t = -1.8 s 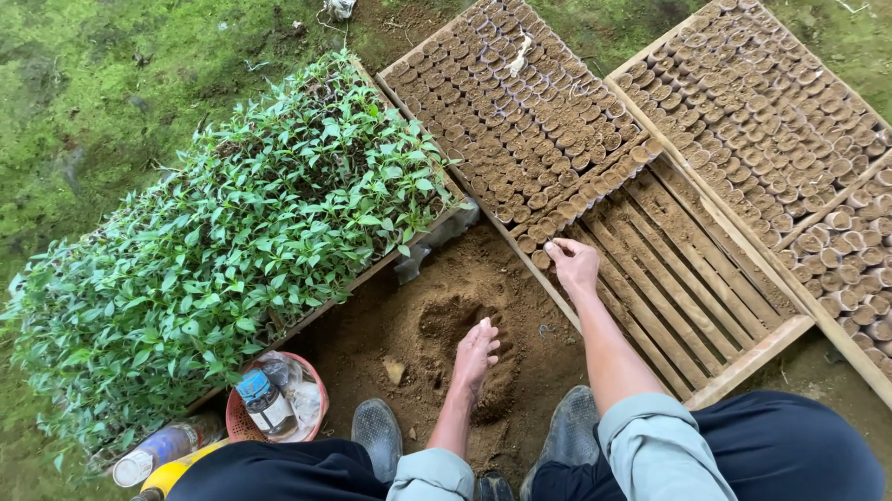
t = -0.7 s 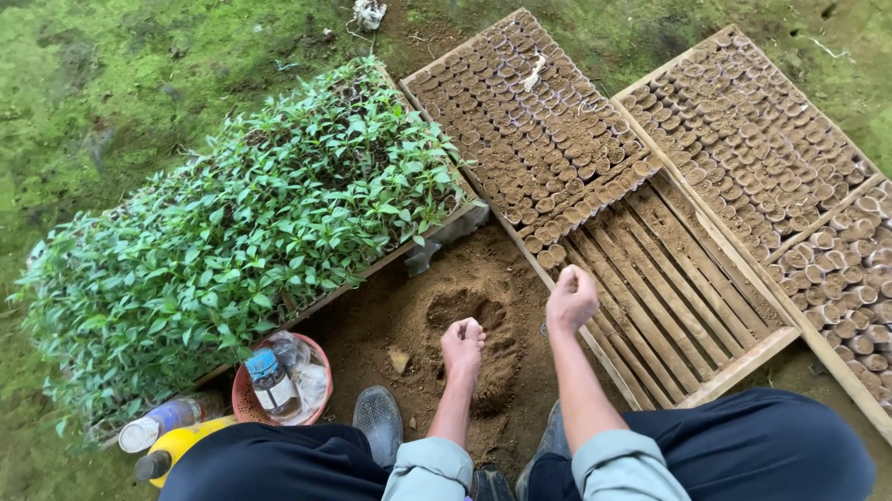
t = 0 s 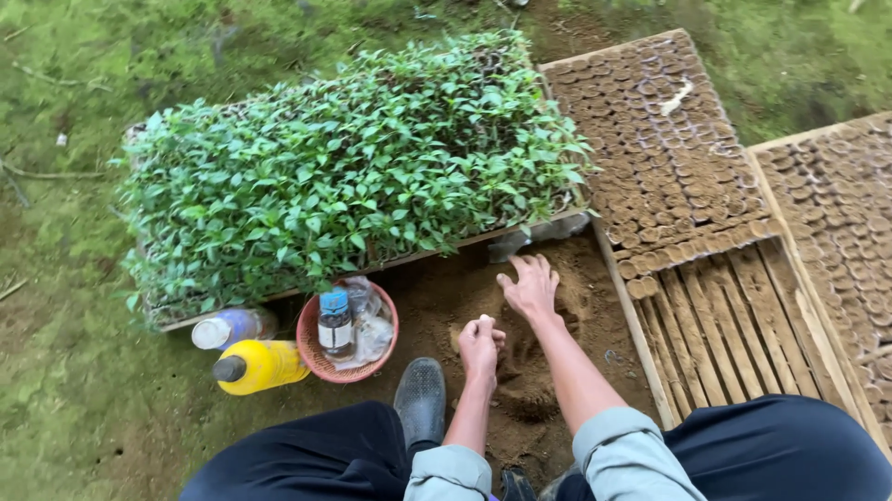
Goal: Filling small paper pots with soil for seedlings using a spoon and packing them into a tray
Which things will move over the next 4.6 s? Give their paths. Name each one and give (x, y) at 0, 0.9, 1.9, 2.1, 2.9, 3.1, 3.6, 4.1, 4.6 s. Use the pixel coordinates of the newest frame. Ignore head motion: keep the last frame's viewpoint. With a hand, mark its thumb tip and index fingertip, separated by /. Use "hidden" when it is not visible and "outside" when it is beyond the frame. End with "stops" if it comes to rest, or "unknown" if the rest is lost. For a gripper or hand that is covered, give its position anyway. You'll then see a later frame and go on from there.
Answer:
small translucent seedling pot sleeve: hidden (523, 307) (549, 324) (552, 326) (549, 321) (546, 322) (548, 324) (539, 328) (536, 325)
left hand: (486, 316)/(495, 324) (505, 304)/(507, 312) (536, 318)/(536, 318) (536, 325)/(538, 319) (549, 333)/(544, 318) (541, 333)/(542, 331) (550, 343)/(542, 318) (531, 334)/(536, 332) (535, 334)/(537, 334)
right hand: (500, 277)/(508, 260) (530, 308)/(534, 294) (557, 332)/(556, 331) (557, 332)/(558, 332) (551, 327)/(548, 328) (551, 328)/(549, 330) (551, 327)/(549, 330) (547, 332)/(544, 336) (542, 331)/(541, 332)

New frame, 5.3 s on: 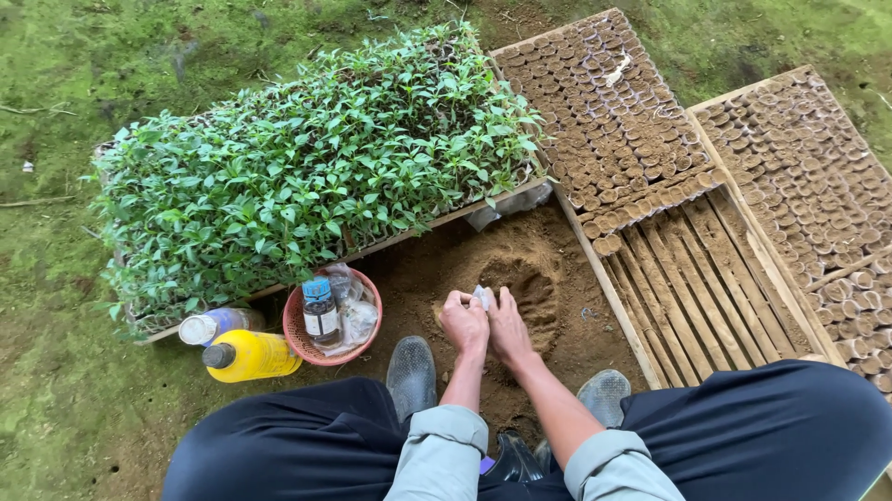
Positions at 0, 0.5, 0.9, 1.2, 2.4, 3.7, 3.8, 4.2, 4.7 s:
left hand: (473, 303)/(478, 303) (470, 300)/(472, 299) (479, 296)/(482, 297) (482, 297)/(486, 296) (491, 297)/(496, 296) (471, 287)/(473, 278) (473, 288)/(473, 278) (470, 288)/(468, 279) (466, 288)/(466, 280)
right hand: (484, 319)/(489, 287) (491, 321)/(486, 317) (492, 287)/(491, 282) (499, 289)/(495, 281) (498, 293)/(504, 289) (509, 303)/(496, 302) (502, 305)/(494, 296) (492, 297)/(487, 290) (490, 341)/(503, 312)

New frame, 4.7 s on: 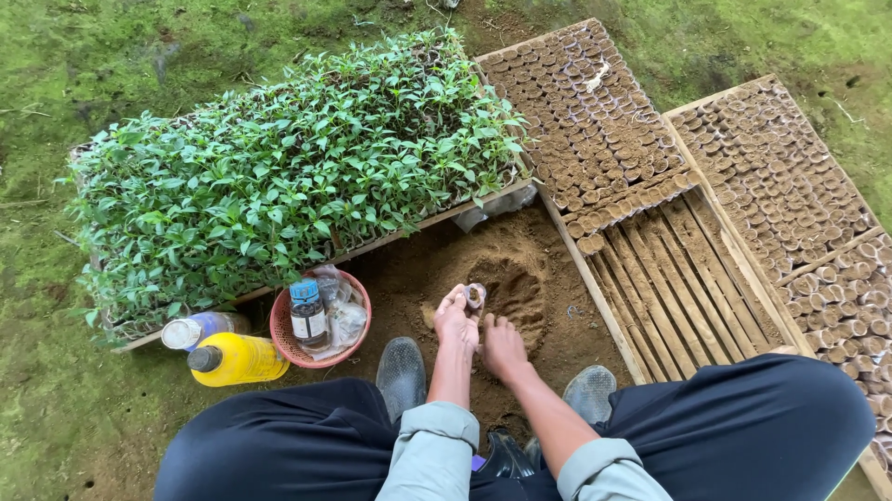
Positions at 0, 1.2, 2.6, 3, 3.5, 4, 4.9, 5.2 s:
right hand: (480, 347)/(493, 319) (492, 285)/(488, 279) (507, 343)/(512, 342) (508, 290)/(505, 290) (491, 287)/(484, 277) (493, 290)/(484, 281) (499, 299)/(483, 291) (502, 288)/(493, 279)

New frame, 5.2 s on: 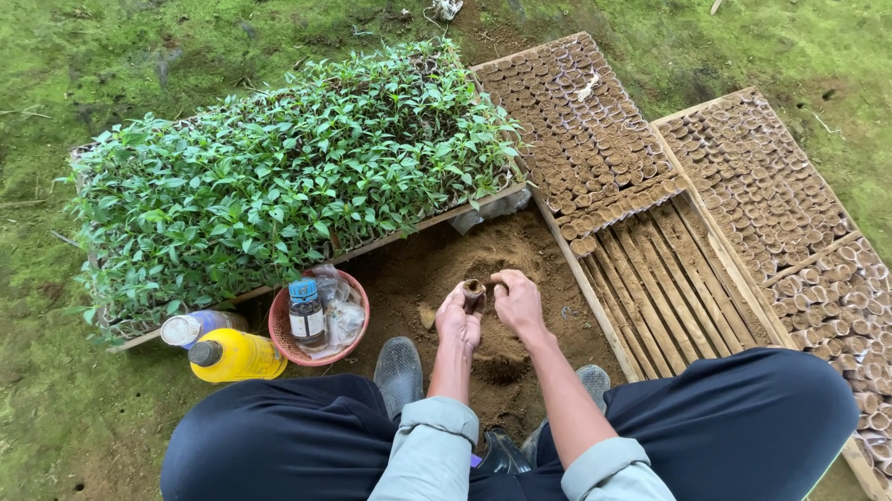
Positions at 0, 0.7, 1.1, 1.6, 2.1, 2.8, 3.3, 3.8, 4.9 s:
left hand: (459, 288)/(460, 283) (448, 287)/(449, 281) (455, 286)/(454, 279) (467, 287)/(466, 281) (469, 289)/(469, 282) (475, 283)/(477, 275) (470, 285)/(472, 276) stops
right hand: (498, 289)/(489, 281) (475, 340)/(471, 326) (496, 310)/(495, 304) (494, 287)/(487, 277) (496, 289)/(483, 279) (481, 284)/(486, 278) (488, 276)/(486, 277) (493, 278)/(493, 283) (490, 283)/(485, 273)

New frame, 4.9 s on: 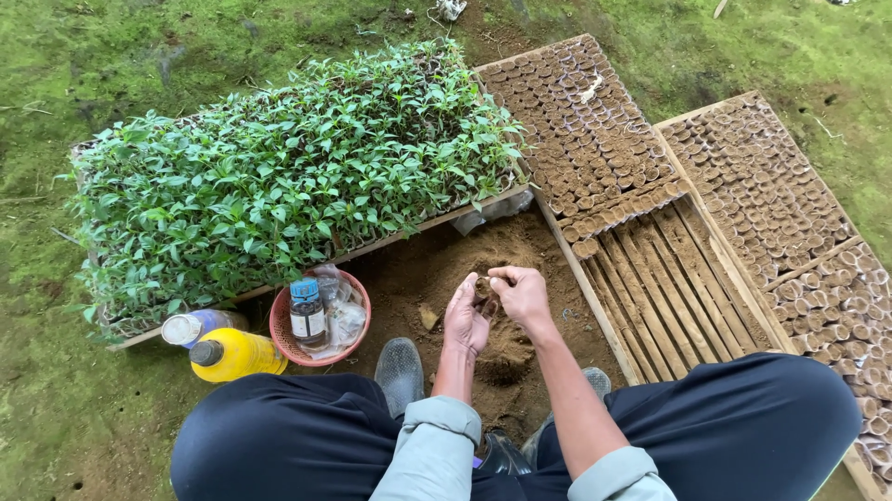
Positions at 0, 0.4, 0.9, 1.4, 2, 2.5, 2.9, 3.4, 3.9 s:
small translucent seedling pot sleeve: (482, 289) (482, 289) (483, 289) (482, 289) (483, 288) (483, 288) (482, 288) (485, 292) (518, 295)
left hand: (467, 281)/(472, 273) (469, 281)/(472, 272) (468, 278)/(475, 269) (463, 279)/(475, 269) (460, 279)/(475, 270) (454, 279)/(474, 270) (452, 281)/(475, 272) (450, 278)/(484, 273) (487, 274)/(513, 276)
right hand: (493, 284)/(487, 275) (487, 285)/(477, 276) (483, 277)/(484, 273) (479, 272)/(481, 274) (481, 274)/(485, 274) (474, 281)/(483, 276) (470, 282)/(484, 277) (481, 283)/(499, 275) (527, 279)/(530, 277)

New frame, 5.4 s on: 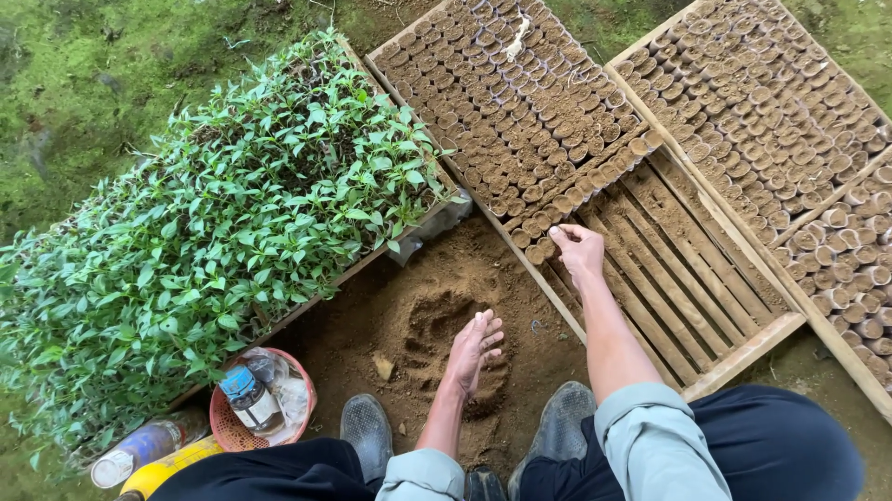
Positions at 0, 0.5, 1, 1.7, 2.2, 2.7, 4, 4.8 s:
small translucent seedling pot sleeve: hidden hidden hidden hidden (423, 265) (426, 311) (433, 348) (434, 345)
left hand: (481, 312)/(491, 311) (476, 317)/(486, 314) (448, 342)/(446, 334) (403, 344)/(414, 342) (412, 341)/(420, 339) (410, 343)/(410, 335) (424, 356)/(426, 349) (427, 352)/(426, 347)
right hand: (550, 228)/(558, 227) (560, 230)/(568, 231) (478, 292)/(476, 295) (415, 280)/(416, 259) (434, 279)/(433, 274) (437, 318)/(441, 298) (431, 355)/(439, 350) (433, 363)/(429, 353)

